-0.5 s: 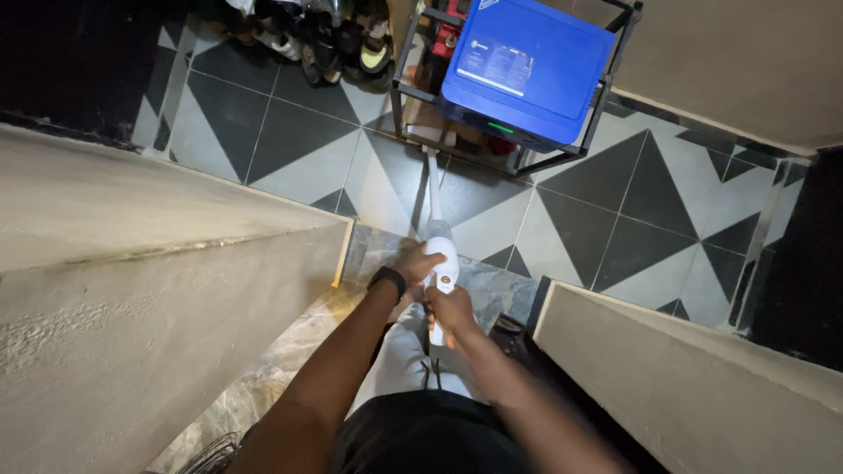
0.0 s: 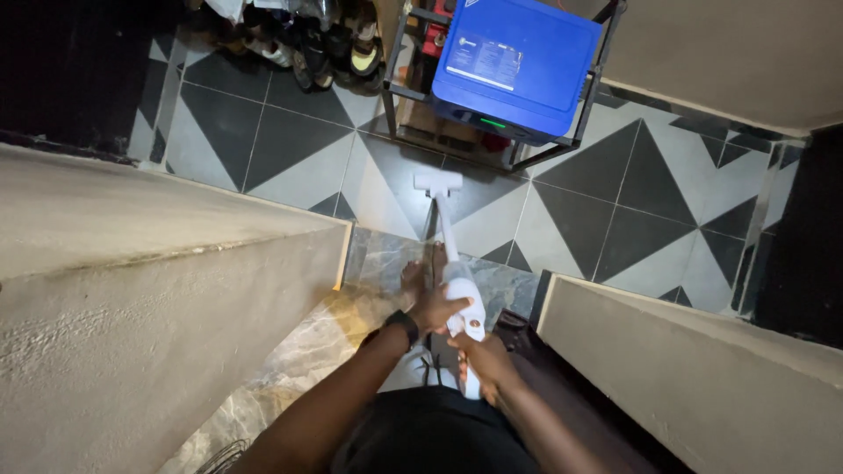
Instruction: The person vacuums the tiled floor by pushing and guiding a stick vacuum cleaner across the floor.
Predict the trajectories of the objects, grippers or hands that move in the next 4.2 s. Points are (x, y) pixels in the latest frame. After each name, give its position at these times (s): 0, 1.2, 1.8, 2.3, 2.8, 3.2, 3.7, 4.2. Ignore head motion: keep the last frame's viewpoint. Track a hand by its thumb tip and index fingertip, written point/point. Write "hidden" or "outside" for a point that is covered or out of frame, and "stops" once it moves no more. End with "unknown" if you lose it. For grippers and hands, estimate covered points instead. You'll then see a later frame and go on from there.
white stick vacuum cleaner: (457, 279) (495, 315) (495, 322) (461, 299) (519, 327) (477, 324) (509, 332) (574, 373)
left hand: (468, 300)/(466, 289) (507, 339)/(495, 322) (512, 339)/(498, 324) (472, 304)/(465, 303) (534, 332)/(535, 334) (491, 327)/(493, 329) (523, 341)/(521, 343) (595, 398)/(582, 396)
right hand: (452, 338)/(453, 343) (506, 388)/(508, 392) (517, 378)/(528, 385) (483, 350)/(496, 352) (576, 387)/(576, 375) (530, 391)/(530, 371) (555, 391)/(562, 378) (612, 445)/(612, 449)

